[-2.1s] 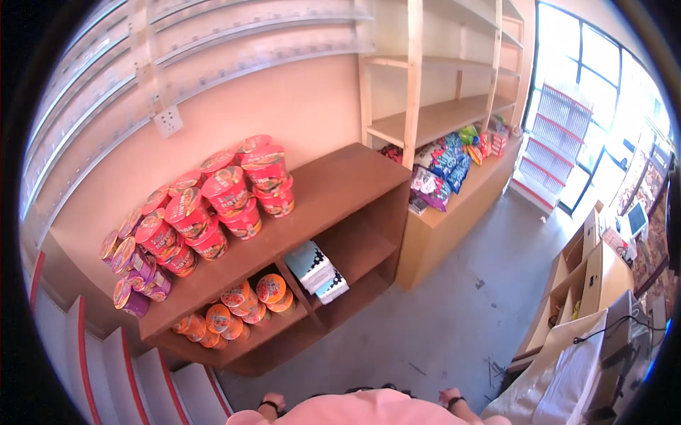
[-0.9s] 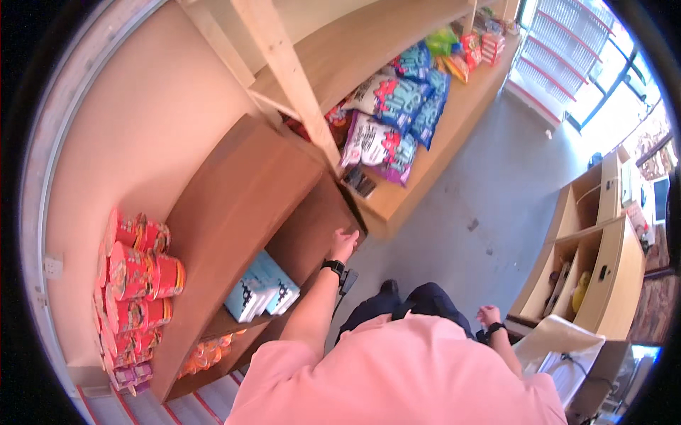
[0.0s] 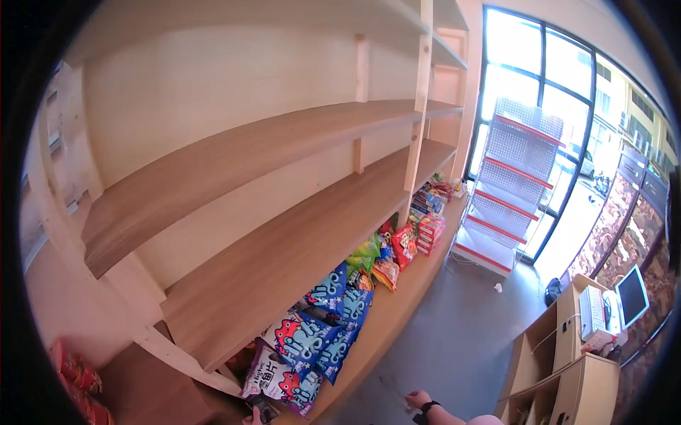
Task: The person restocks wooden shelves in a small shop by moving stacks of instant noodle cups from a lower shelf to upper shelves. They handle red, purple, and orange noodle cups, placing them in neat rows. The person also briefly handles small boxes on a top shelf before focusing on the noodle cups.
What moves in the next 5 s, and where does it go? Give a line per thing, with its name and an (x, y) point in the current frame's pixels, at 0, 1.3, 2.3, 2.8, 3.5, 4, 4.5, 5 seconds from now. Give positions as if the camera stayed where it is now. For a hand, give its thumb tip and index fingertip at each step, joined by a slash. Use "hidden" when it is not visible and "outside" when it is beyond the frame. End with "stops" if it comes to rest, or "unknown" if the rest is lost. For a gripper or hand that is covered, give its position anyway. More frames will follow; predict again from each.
small white box: hidden hidden outside outside outside (55, 293) hidden hidden
small brown box: hidden hidden hidden outside outside (118, 372) (127, 361) (124, 355)
small black box: (263, 409) (259, 404) outside hidden hidden (107, 392) (114, 378) (116, 377)
left hand: (254, 410)/(262, 421) (268, 409)/(246, 407) outside outside outside (118, 384)/(117, 372) (123, 370)/(126, 359) (128, 371)/(129, 359)
right hand: (404, 400)/(406, 401) (429, 417)/(433, 414) outside unknown

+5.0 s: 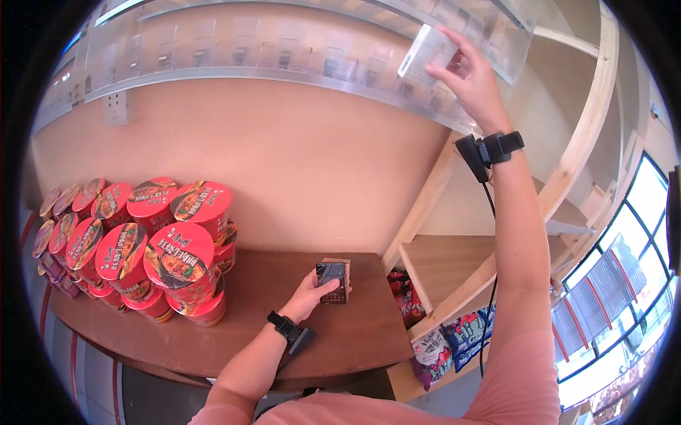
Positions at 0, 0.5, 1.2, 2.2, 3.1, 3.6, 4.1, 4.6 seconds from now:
small white box: (427, 56) (421, 65) hidden (415, 70) stops
small brown box: (342, 263) (338, 265) (327, 262) (464, 79) (456, 77) (449, 79) (447, 85) (445, 86)
small black box: (331, 282) (329, 283) (326, 284) (339, 297) (338, 298) (336, 298) (338, 298) (339, 291)
left hand: (337, 281)/(341, 270) (335, 282)/(337, 273) (333, 287)/(331, 268) (344, 296)/(344, 273) stops
right hand: (430, 69)/(437, 32) (419, 74)/(423, 43) (359, 213)/(361, 202) (474, 82)/(472, 50) (451, 85)/(459, 43) (444, 84)/(458, 45) (460, 75)/(465, 59) (391, 203)/(393, 192)

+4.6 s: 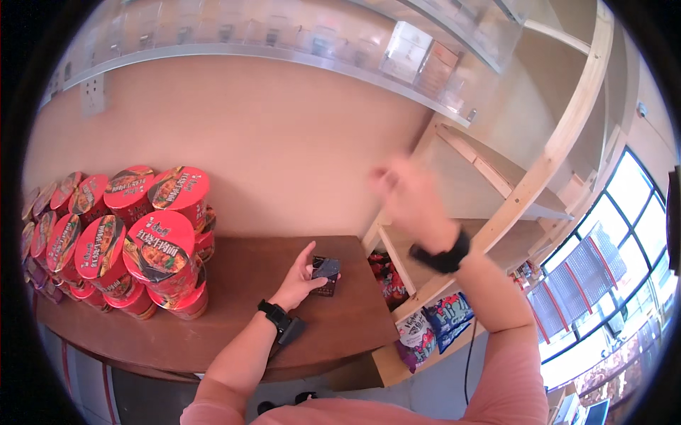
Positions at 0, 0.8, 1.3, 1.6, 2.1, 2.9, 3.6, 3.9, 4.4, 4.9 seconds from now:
small black box: (325, 275) (489, 106) (474, 80) (469, 78) (464, 75) (464, 79) (462, 85) stops
left hand: (327, 281)/(316, 245) (331, 276)/(333, 262) stops
right hand: (380, 185)/(382, 174) (503, 106)/(503, 91) (467, 68)/(486, 63) (461, 68)/(481, 63) (464, 74)/(474, 60) (465, 75)/(460, 48) (452, 68)/(444, 37) (485, 72)/(480, 46) (468, 74)/(464, 44) (448, 58)/(438, 30)

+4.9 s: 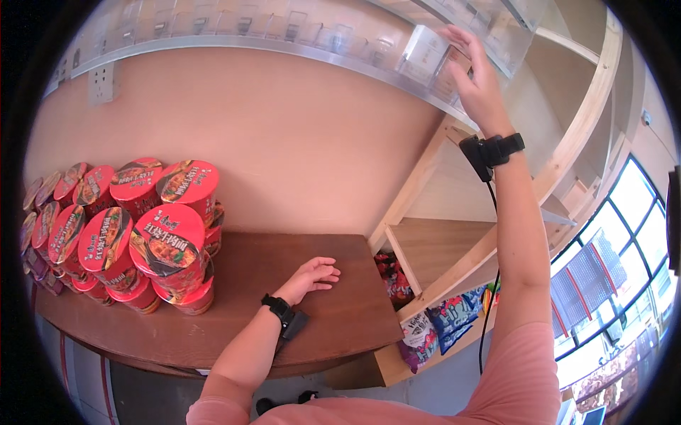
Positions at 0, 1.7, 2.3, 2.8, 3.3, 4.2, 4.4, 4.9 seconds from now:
stack of two red noodle cups: (173, 259) (173, 259) (173, 259) (173, 259) (183, 260) (190, 264) stops
stack of two red noodle cups: (116, 260) (116, 260) (116, 260) (116, 260) (122, 264) (127, 266) (129, 265) (130, 260)
left hand: (329, 266)/(334, 263) (332, 272)/(334, 267) (320, 333)/(314, 307) (160, 338)/(140, 321) (151, 306)/(120, 277) (163, 311)/(127, 276) (162, 311)/(125, 276) (166, 303)/(133, 273)
right hand: (460, 62)/(451, 35) (363, 339)/(374, 314) (376, 337)/(375, 318) (330, 321)/(353, 294) (213, 315)/(216, 264) (198, 312)/(215, 256) (200, 305)/(217, 257) (224, 267)/(227, 286)

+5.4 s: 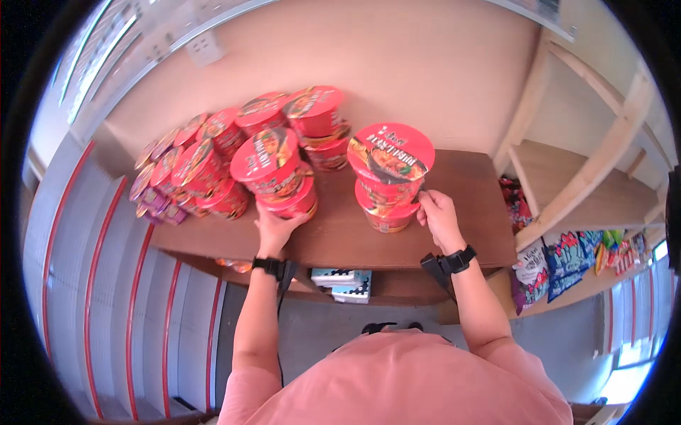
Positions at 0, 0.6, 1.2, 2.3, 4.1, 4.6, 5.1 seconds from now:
stack of two red noodle cups: (389, 177) (540, 265) (664, 240) hidden hidden hidden hidden
stack of two red noodle cups: (276, 175) (300, 176) stops
left hand: (305, 216)/(267, 192) (307, 232)/(272, 209) (315, 238)/(280, 229) (316, 239)/(282, 228) (317, 241)/(284, 230) (326, 231)/(274, 225) (324, 213)/(260, 200)
right hand: (420, 192)/(418, 207) (540, 297)/(533, 298) (666, 272)/(658, 278) unknown

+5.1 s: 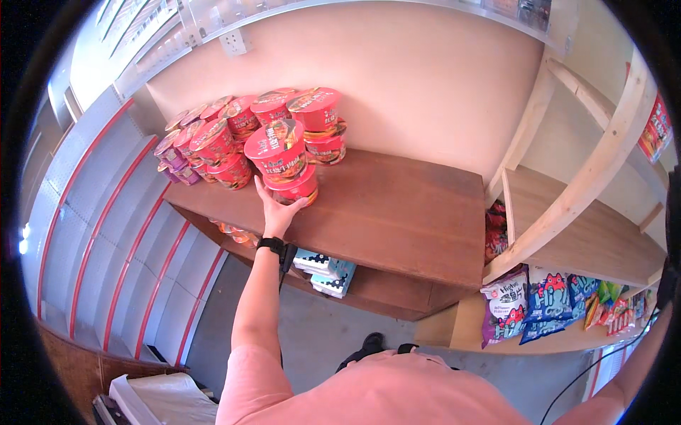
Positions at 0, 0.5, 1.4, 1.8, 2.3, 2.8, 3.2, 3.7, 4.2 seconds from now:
stack of two red noodle cups: (284, 164) (286, 165) (557, 284) (638, 309) hidden hidden (606, 53) (604, 50) (596, 46)
left hand: (306, 198)/(257, 176) (310, 196)/(264, 172) (502, 352)/(530, 265) (576, 374)/(609, 273) (473, 268)/(455, 211) (370, 232)/(344, 201) (367, 235)/(346, 213) (371, 235)/(356, 216) (372, 235)/(358, 219)

